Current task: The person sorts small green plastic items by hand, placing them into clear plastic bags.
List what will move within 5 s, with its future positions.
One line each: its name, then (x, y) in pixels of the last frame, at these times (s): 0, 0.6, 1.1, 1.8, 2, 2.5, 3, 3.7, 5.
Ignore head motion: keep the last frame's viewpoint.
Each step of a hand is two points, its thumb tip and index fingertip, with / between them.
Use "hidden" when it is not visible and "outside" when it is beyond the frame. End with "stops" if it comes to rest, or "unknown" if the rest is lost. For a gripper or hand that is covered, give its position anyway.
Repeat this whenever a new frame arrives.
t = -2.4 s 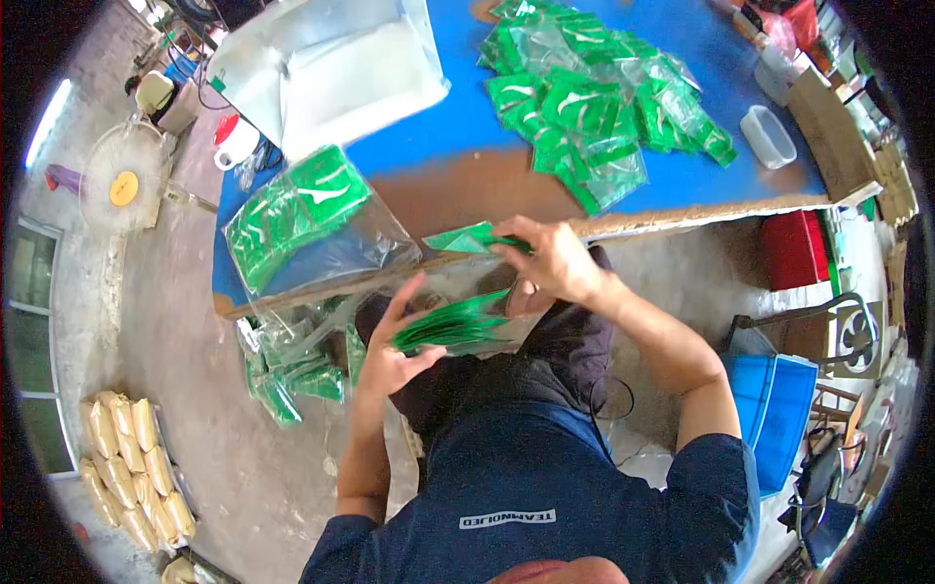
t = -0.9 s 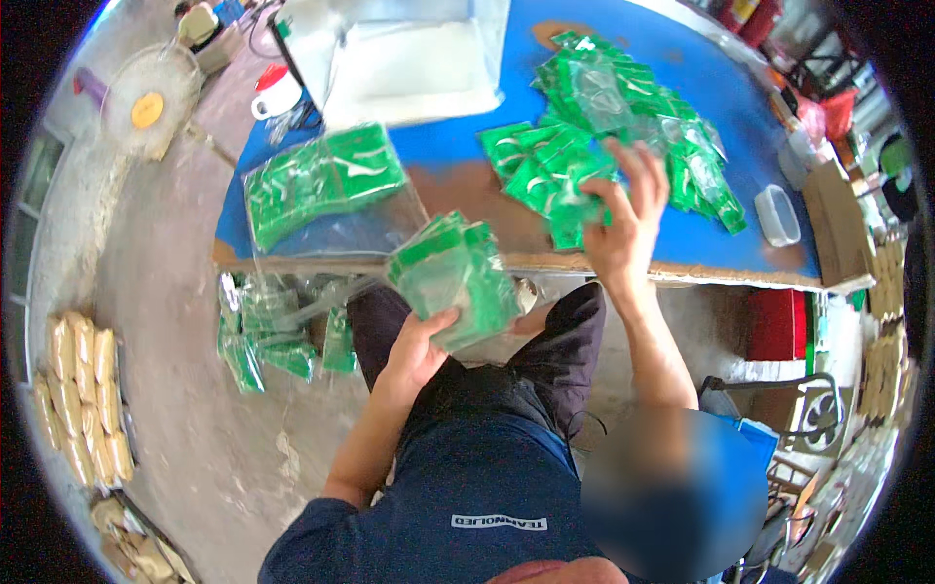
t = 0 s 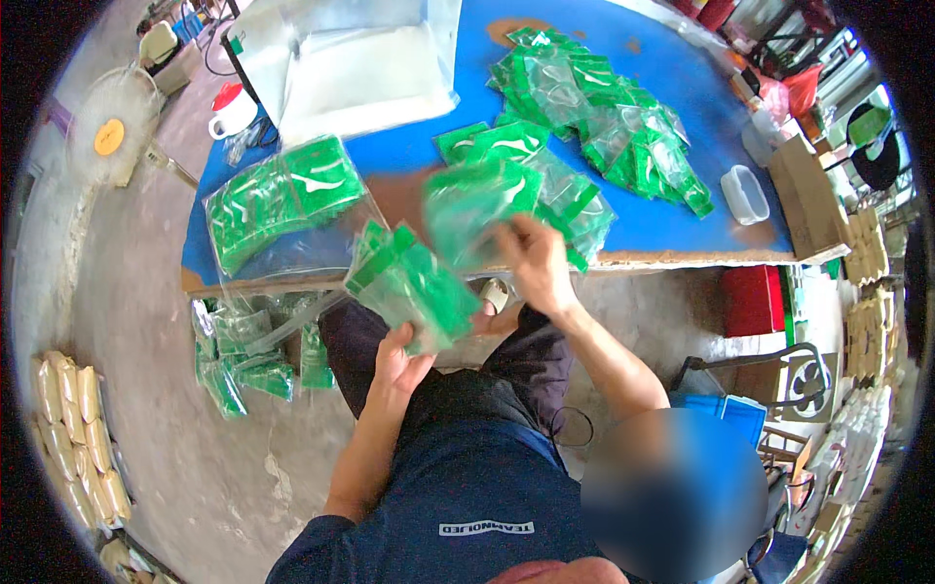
stack of green packets: (413, 288) (389, 291) (370, 318) (368, 307) (344, 318) (407, 298) (398, 280) (399, 310) (424, 277)
green plastic packet: (475, 207) (425, 259) hidden hidden hidden hidden hidden hidden hidden
green plastic packet: hidden hidden (516, 222) (496, 225) (455, 236) hidden hidden hidden hidden
green plastic packet: hidden (558, 187) (558, 187) (558, 187) (558, 187) (536, 187) (428, 236) hidden hidden
green plastic packet: (462, 145) (462, 145) (462, 145) (462, 145) (462, 145) (462, 145) (462, 145) (405, 151) hidden
green plastic packet: (511, 143) (511, 143) (511, 143) (511, 143) (511, 143) (511, 143) (511, 143) (511, 143) (499, 167)
left hand: (406, 325)/(424, 296) (391, 335)/(408, 309) (366, 369)/(370, 322) (375, 366)/(366, 315) (355, 360)/(379, 293) (392, 339)/(400, 302) (403, 317)/(403, 291) (392, 356)/(402, 319) (420, 294)/(438, 286)
right hand: (497, 234)/(500, 236) (462, 279)/(459, 276) (474, 278)/(460, 251) (469, 254)/(490, 226) (471, 262)/(477, 246) (497, 210)/(523, 181) (455, 242)/(453, 248) (399, 120)/(404, 119) (505, 154)/(525, 138)

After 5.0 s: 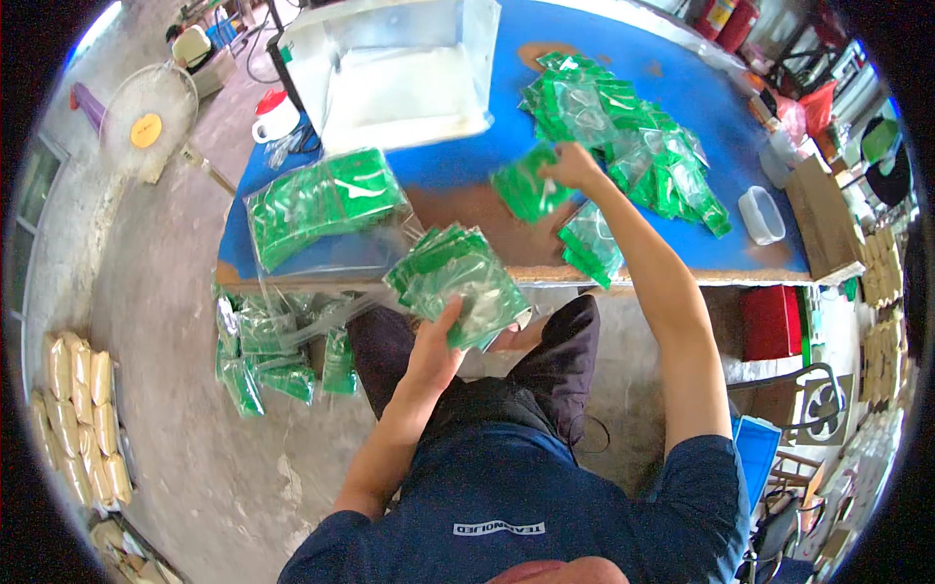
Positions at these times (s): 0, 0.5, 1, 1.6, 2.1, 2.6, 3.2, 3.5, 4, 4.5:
stack of green packets: (456, 285) (457, 295) (442, 303) (450, 289) (446, 284) (457, 304) (447, 282) (472, 198) (480, 197) (479, 205)
green plastic packet: (592, 242) (592, 242) (575, 208) (536, 215) hidden hidden hidden hidden hidden hidden
left hand: (452, 300)/(469, 295) (451, 328)/(455, 306) (425, 341)/(439, 310) (448, 316)/(462, 298) (432, 323)/(449, 300) (432, 337)/(453, 310) (440, 317)/(443, 292) (469, 260)/(465, 207) (481, 234)/(428, 155) (487, 242)/(447, 168)
right hand: (536, 173)/(554, 157) (522, 254)/(519, 241) (596, 236)/(592, 219) (526, 289)/(515, 263) (558, 225)/(564, 203) (595, 191)/(611, 163) (529, 241)/(535, 218) (497, 254)/(526, 156) (485, 254)/(507, 181) (485, 255)/(506, 187)

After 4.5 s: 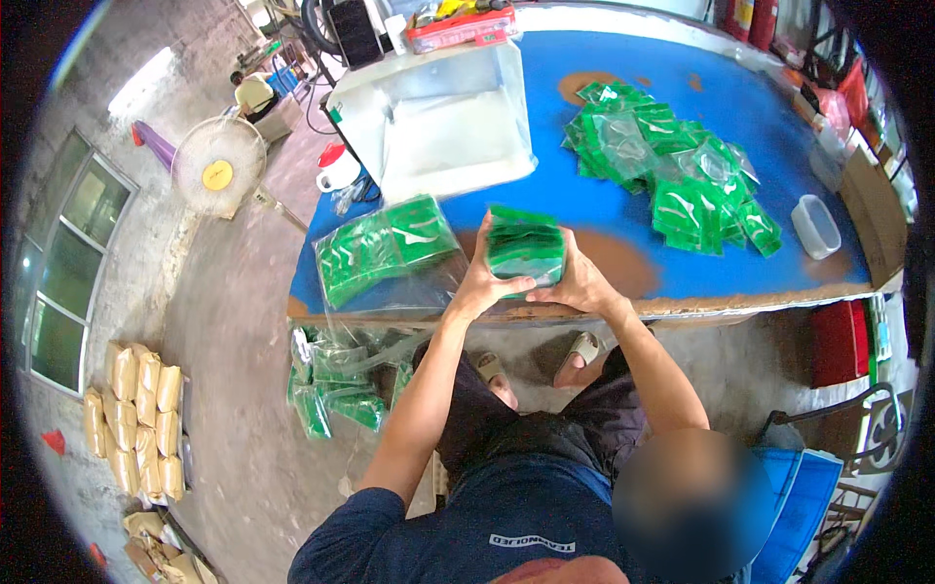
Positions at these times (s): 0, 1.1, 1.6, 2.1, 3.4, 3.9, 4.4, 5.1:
stack of green packets: (524, 247) (527, 265) (538, 250) (534, 313) (526, 344) (541, 343) (448, 341) (524, 303)
left hand: (532, 282)/(494, 213) (543, 301)/(518, 242) (533, 306)/(518, 274) (531, 350)/(509, 283) (361, 324)/(363, 297) (385, 328)/(392, 298) (398, 279)/(394, 271) (449, 331)/(424, 305)
right hand: (532, 294)/(549, 227) (531, 314)/(540, 255) (533, 284)/(540, 257) (536, 350)/(546, 234) (548, 315)/(532, 312) (562, 317)/(550, 313) (443, 312)/(441, 306) (538, 271)/(531, 272)

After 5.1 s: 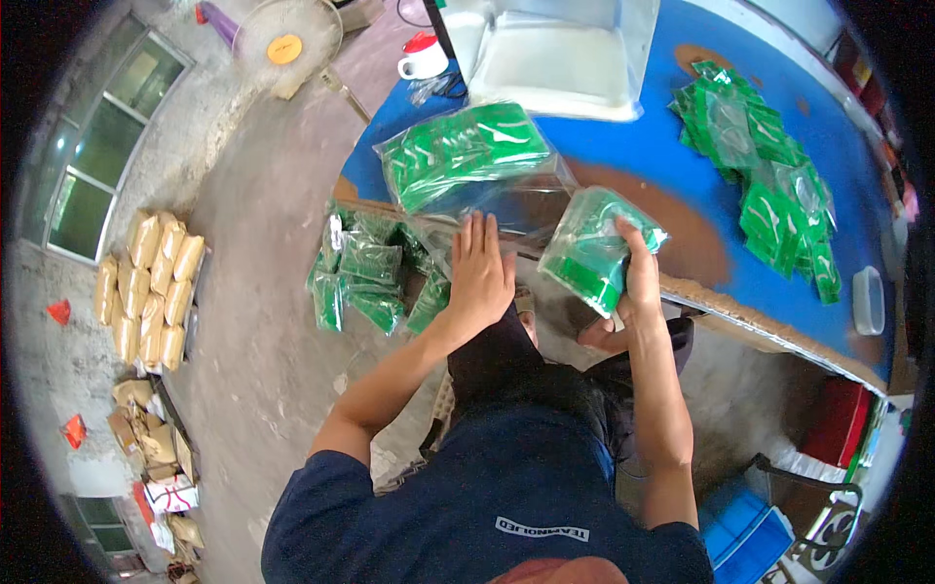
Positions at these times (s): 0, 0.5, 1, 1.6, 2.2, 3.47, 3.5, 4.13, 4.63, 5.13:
stack of green packets: (596, 248) (632, 255) (640, 261) (639, 260) (640, 263) (621, 264) (617, 265) (526, 235) (526, 204) (573, 200)
clear bag of green packets: (470, 175) (475, 180) (474, 175) (476, 165) (475, 164) (475, 158) (475, 160) (514, 173) (542, 192) (577, 198)
left hand: (508, 252)/(489, 218) (541, 241)/(528, 209) (521, 203)/(522, 175) (530, 183)/(527, 150) (544, 185)/(541, 142) (489, 185)/(512, 153) (484, 182)/(506, 148) (530, 173)/(525, 166) (580, 148)/(578, 141) (644, 223)/(638, 206)
right hand: (622, 220)/(611, 219) (663, 235)/(644, 228) (673, 241)/(655, 233) (670, 245)/(650, 237) (669, 245)/(655, 238) (649, 244)/(642, 236) (642, 243)/(636, 237) (535, 186)/(515, 187) (499, 130)/(484, 126) (629, 208)/(596, 184)

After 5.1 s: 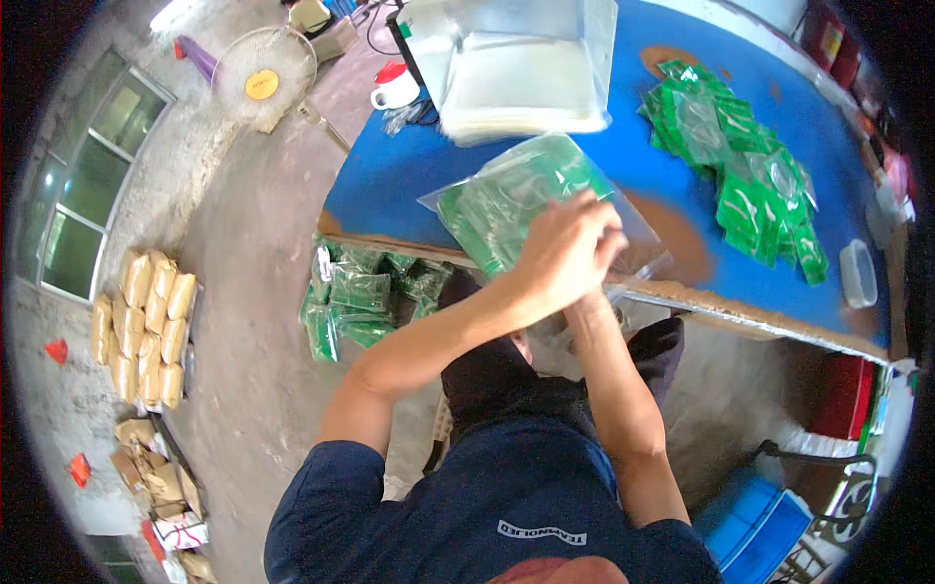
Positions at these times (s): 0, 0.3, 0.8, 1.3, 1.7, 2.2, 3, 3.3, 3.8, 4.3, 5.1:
stack of green packets: (533, 219) (523, 212) (522, 203) hidden hidden hidden hidden hidden hidden hidden hidden
clear bag of green packets: (538, 216) (528, 216) (525, 219) (531, 225) (541, 226) (559, 226) (568, 220) (568, 218) (574, 228) (568, 247) (578, 245)
left hand: (603, 231)/(595, 215) (470, 184)/(469, 160) (473, 201)/(472, 175) (486, 217)/(472, 186) (505, 214)/(488, 173) (514, 224)/(496, 173) (516, 207)/(516, 180) (510, 191)/(509, 167) (510, 234)/(512, 175) (539, 196)/(530, 161) (544, 228)/(550, 162)
right hand: (589, 218)/(553, 201) (573, 188)/(540, 184) (588, 168)/(518, 170) (566, 183)/(564, 187) (572, 196)/(573, 205) (586, 163)/(598, 195) (576, 221)/(565, 233) (559, 220)/(544, 208) (552, 224)/(539, 223) (615, 260)/(621, 226) (611, 257)/(618, 225)

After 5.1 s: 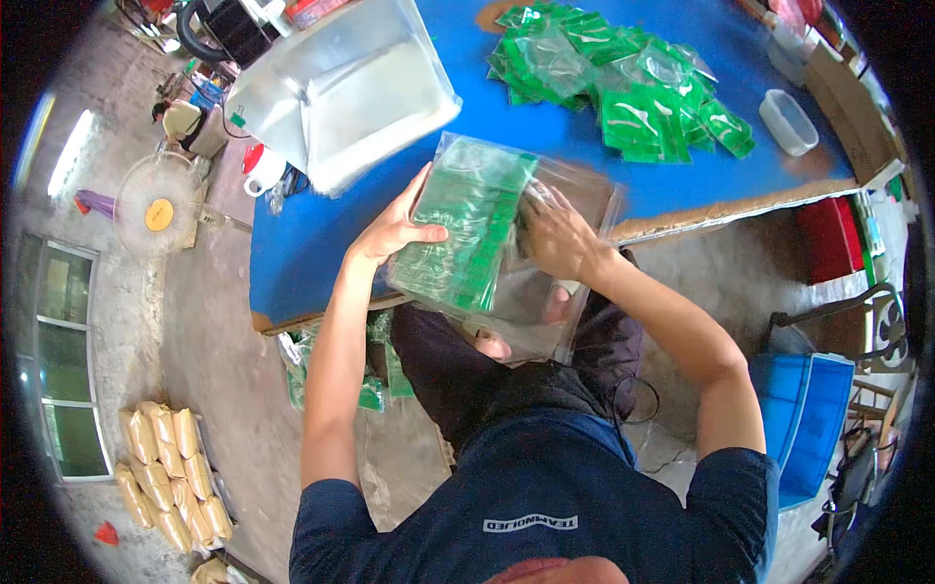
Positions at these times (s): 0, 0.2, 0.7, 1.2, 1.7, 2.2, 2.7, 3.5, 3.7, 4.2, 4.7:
clear bag of green packets: (486, 237) (480, 245) (451, 239) (432, 242) (444, 234) stops
left hand: (445, 236)/(432, 166) (433, 241)/(419, 171) (434, 226)/(427, 155) (445, 217)/(435, 170) (365, 337)/(362, 325) (587, 375)/(613, 380) (623, 386)/(665, 398) (620, 371)/(648, 385) (620, 371)/(644, 387) (630, 383)/(643, 402) (542, 337)/(535, 343)
right hand: (531, 231)/(525, 196) (535, 240)/(518, 206) (485, 304)/(461, 279) (492, 377)/(478, 359) (622, 247)/(613, 232) (350, 317)/(315, 301) (252, 540)/(244, 530) (257, 552)/(246, 541) (258, 559)/(248, 550) (242, 563)/(235, 558) (371, 269)/(339, 231)

